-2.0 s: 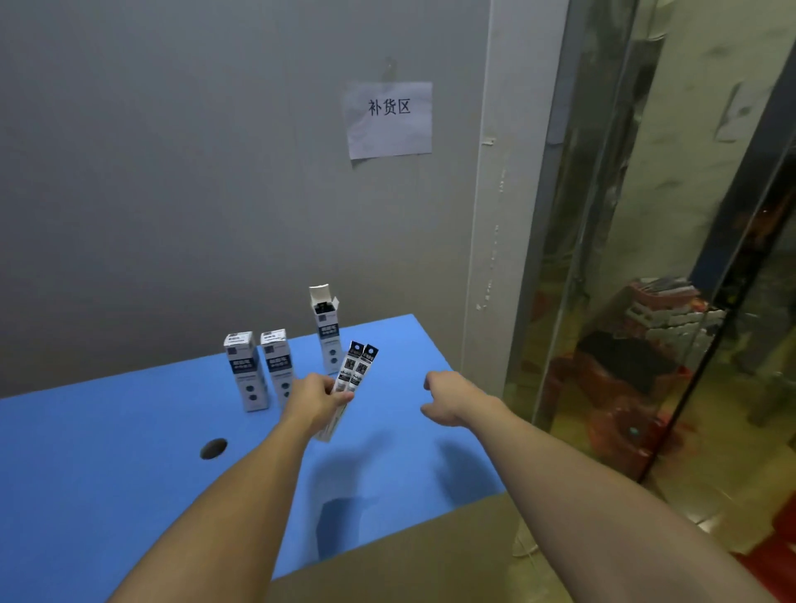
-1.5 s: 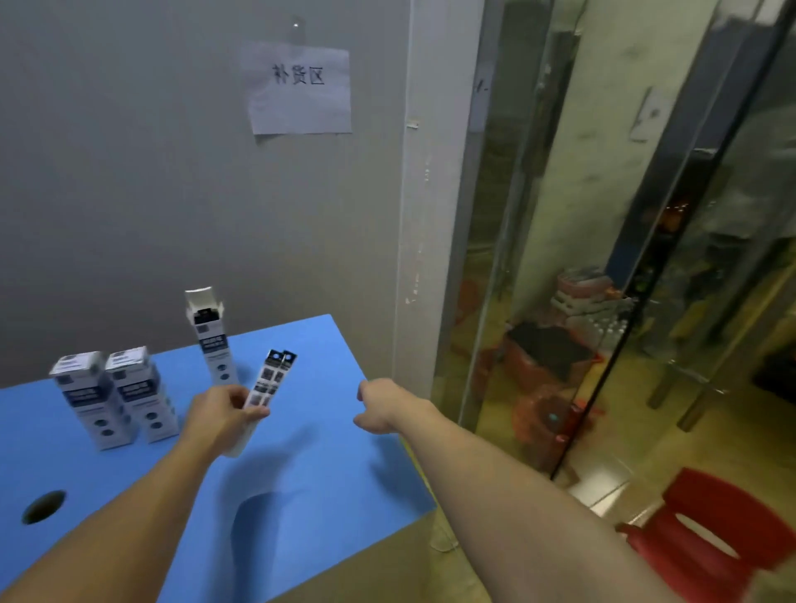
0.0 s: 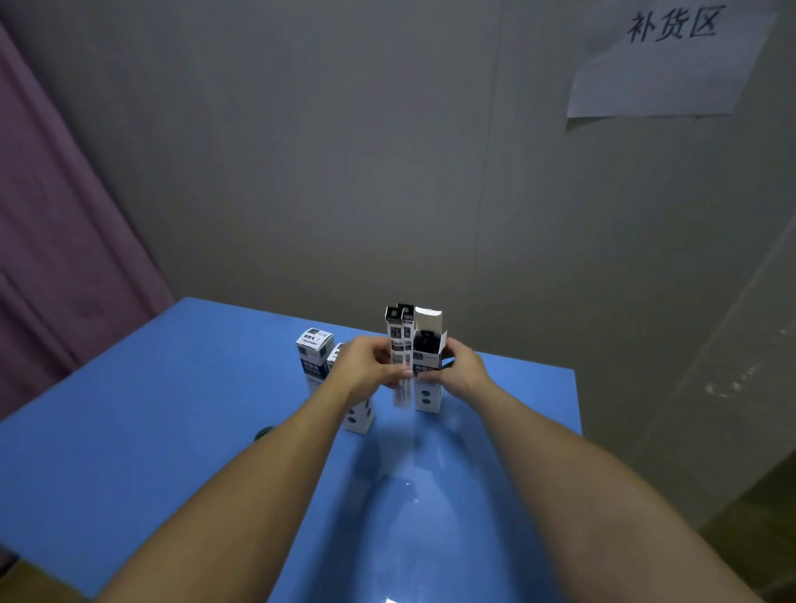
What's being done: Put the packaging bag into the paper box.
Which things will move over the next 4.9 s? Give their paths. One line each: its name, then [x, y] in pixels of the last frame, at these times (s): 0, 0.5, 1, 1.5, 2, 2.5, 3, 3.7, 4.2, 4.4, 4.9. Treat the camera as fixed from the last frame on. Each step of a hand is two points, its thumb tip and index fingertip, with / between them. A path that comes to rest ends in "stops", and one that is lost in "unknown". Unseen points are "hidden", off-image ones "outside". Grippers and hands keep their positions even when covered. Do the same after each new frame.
black-and-white pen refill bags: [402, 353] [417, 294] [419, 317] [418, 317] [411, 319] [410, 325] [412, 325] [413, 343] hidden hidden hidden
tall white paper box: [428, 372] [431, 374] [427, 361] [417, 367] [414, 371] [413, 380] [414, 386] [415, 386] stops
left hand: [410, 373]/[408, 361] [433, 318]/[427, 305] [434, 326]/[426, 318] [423, 317]/[412, 315] [413, 321]/[404, 313] [410, 328]/[403, 322] [402, 330]/[408, 311] [401, 335]/[409, 339] [407, 335]/[402, 344] [407, 330]/[409, 336] [411, 326]/[418, 315]
right hand: [420, 379]/[431, 354] [426, 386]/[428, 354] [425, 370]/[429, 344] [414, 373]/[419, 346] [412, 374]/[416, 346] [414, 382]/[415, 354] [413, 383]/[414, 357] [415, 388]/[416, 361] [416, 384]/[418, 358] stops

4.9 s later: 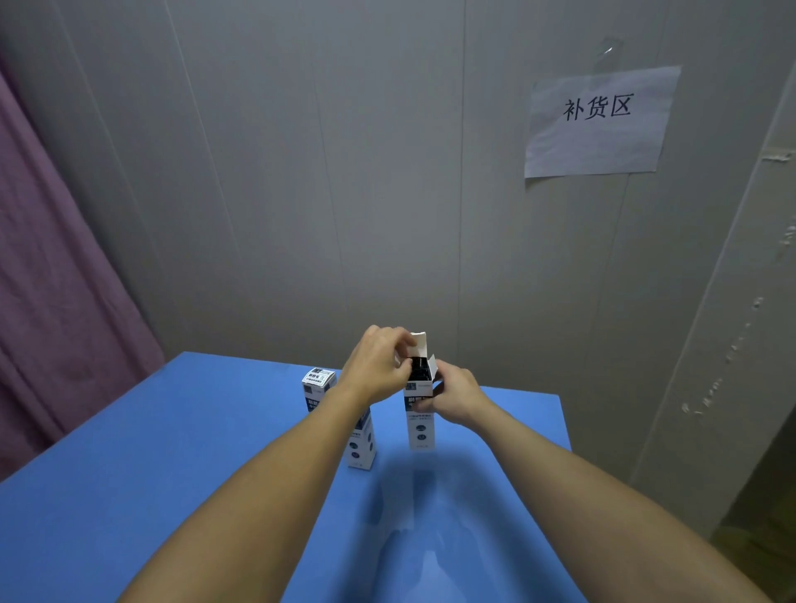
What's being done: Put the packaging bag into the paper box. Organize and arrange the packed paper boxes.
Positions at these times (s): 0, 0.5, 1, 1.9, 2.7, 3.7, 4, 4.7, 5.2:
tall white paper box: [420, 408] [420, 412] [416, 411] [428, 378] [419, 400] [420, 400] [430, 384] [442, 407] [427, 429]
left hand: [408, 356]/[414, 346] [409, 361]/[405, 363] [405, 357]/[405, 355] [426, 375]/[424, 325] [415, 388]/[425, 343] [415, 385]/[421, 347] [421, 373]/[426, 328] [308, 344]/[321, 331] [263, 437]/[275, 426]
right hand: [416, 409]/[418, 382] [418, 413]/[418, 389] [413, 413]/[413, 385] [424, 367]/[425, 352] [446, 355]/[431, 338] [433, 346]/[438, 355] [424, 380]/[435, 344] [441, 428]/[442, 399] [431, 464]/[437, 430]

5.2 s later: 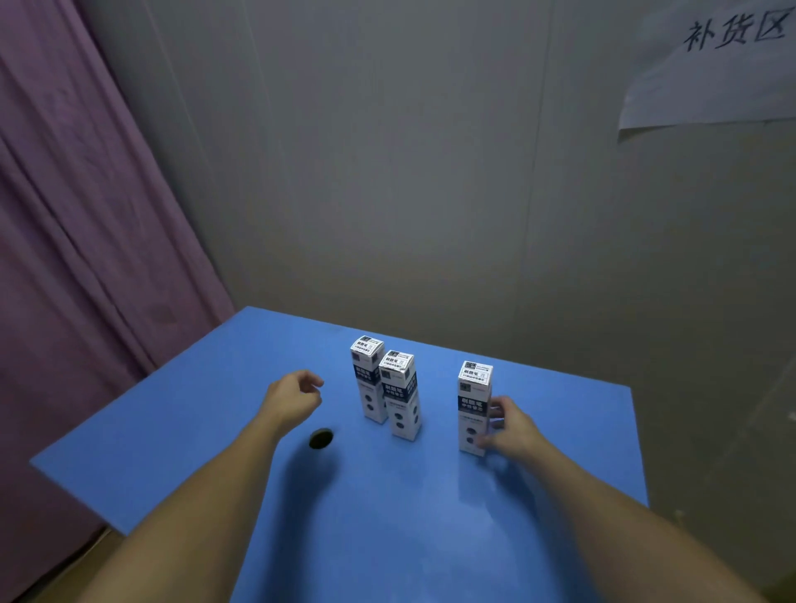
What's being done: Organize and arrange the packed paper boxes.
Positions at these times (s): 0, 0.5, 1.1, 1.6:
tall white paper box: [474, 409] [481, 410] [480, 411] [449, 412]
tall white paper box: [369, 379] [335, 374] [321, 370] [328, 379]
left hand: [310, 399]/[322, 389] [358, 406]/[358, 368] [361, 405]/[370, 369] [369, 407]/[378, 378]
right hand: [476, 446]/[485, 411] [473, 443]/[488, 411] [467, 441]/[488, 413] [440, 439]/[452, 416]

